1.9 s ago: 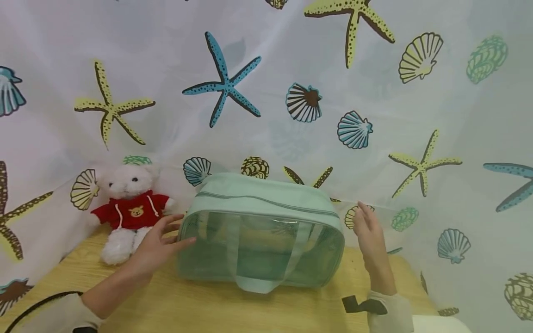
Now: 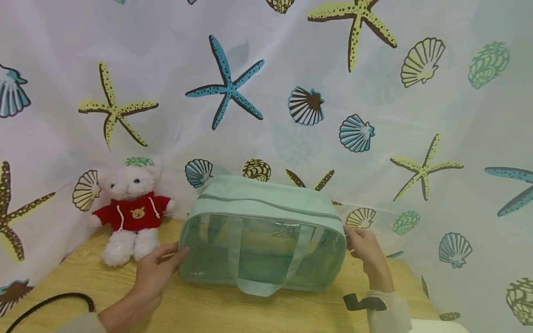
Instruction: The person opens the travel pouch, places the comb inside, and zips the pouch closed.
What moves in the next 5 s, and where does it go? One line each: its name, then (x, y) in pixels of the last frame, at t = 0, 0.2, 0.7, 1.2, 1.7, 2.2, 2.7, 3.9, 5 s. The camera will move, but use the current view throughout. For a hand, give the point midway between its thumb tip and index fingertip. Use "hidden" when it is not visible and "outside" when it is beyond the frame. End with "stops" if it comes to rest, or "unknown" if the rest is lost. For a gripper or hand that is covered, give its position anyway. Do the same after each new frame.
right hand: (323, 225) (324, 221) (322, 214) (315, 208) (302, 202) (295, 202) (289, 200) (261, 191) (245, 191)

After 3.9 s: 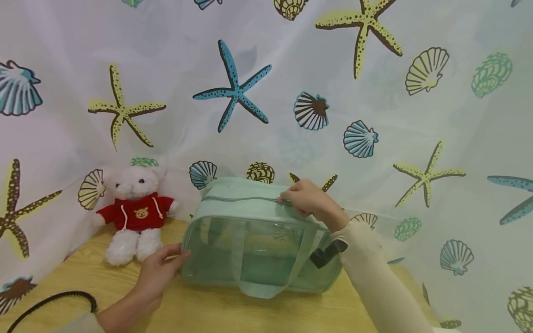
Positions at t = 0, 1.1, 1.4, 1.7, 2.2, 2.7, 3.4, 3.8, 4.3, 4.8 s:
left hand: (187, 239) (185, 241) (185, 242) (185, 240) (184, 241) (184, 241) (183, 242) (183, 241) (182, 241) (201, 212)
right hand: (265, 194) (249, 194) (246, 193) (241, 192) (235, 192) (226, 191) (216, 190) (210, 190) (206, 192) (222, 199)

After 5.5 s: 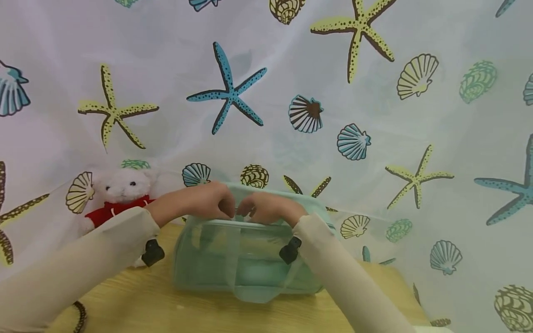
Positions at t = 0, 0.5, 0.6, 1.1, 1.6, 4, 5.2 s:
left hand: (222, 214) (223, 216) (223, 215) (221, 209) (223, 207) (226, 203) (231, 205)
right hand: (231, 213) (243, 218) (248, 218) (269, 216) (283, 218) outside (281, 189)

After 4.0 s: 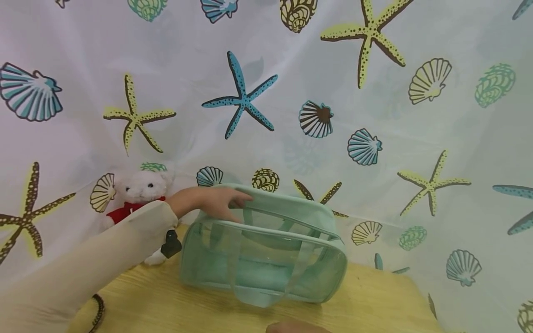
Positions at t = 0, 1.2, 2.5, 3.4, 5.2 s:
cream plastic comb: hidden (286, 202) (268, 215) (262, 236) hidden
right hand: outside (290, 193) (260, 202) (262, 218) (270, 232)

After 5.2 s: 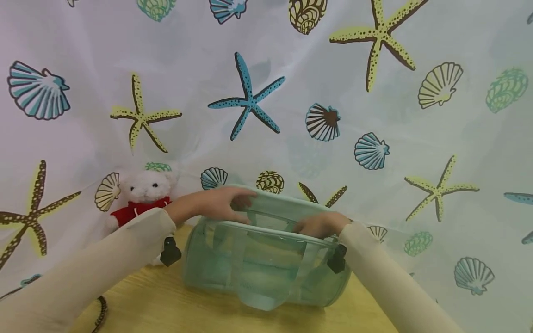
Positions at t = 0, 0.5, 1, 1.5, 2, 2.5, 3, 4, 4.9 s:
left hand: (241, 204) (205, 202) (206, 205) (207, 204) (206, 204) (215, 202) stops
right hand: (274, 234) (228, 211) (219, 205) (224, 201) (232, 204) (232, 202) (233, 205) (261, 205) (292, 212)

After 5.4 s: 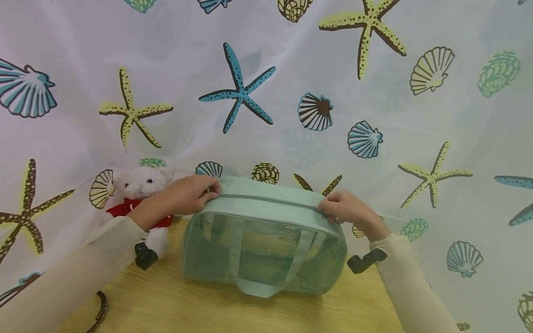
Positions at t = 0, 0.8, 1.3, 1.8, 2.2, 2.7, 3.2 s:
right hand: (301, 205) (319, 214) (325, 222) (326, 228) (326, 233) (326, 236) (320, 252)

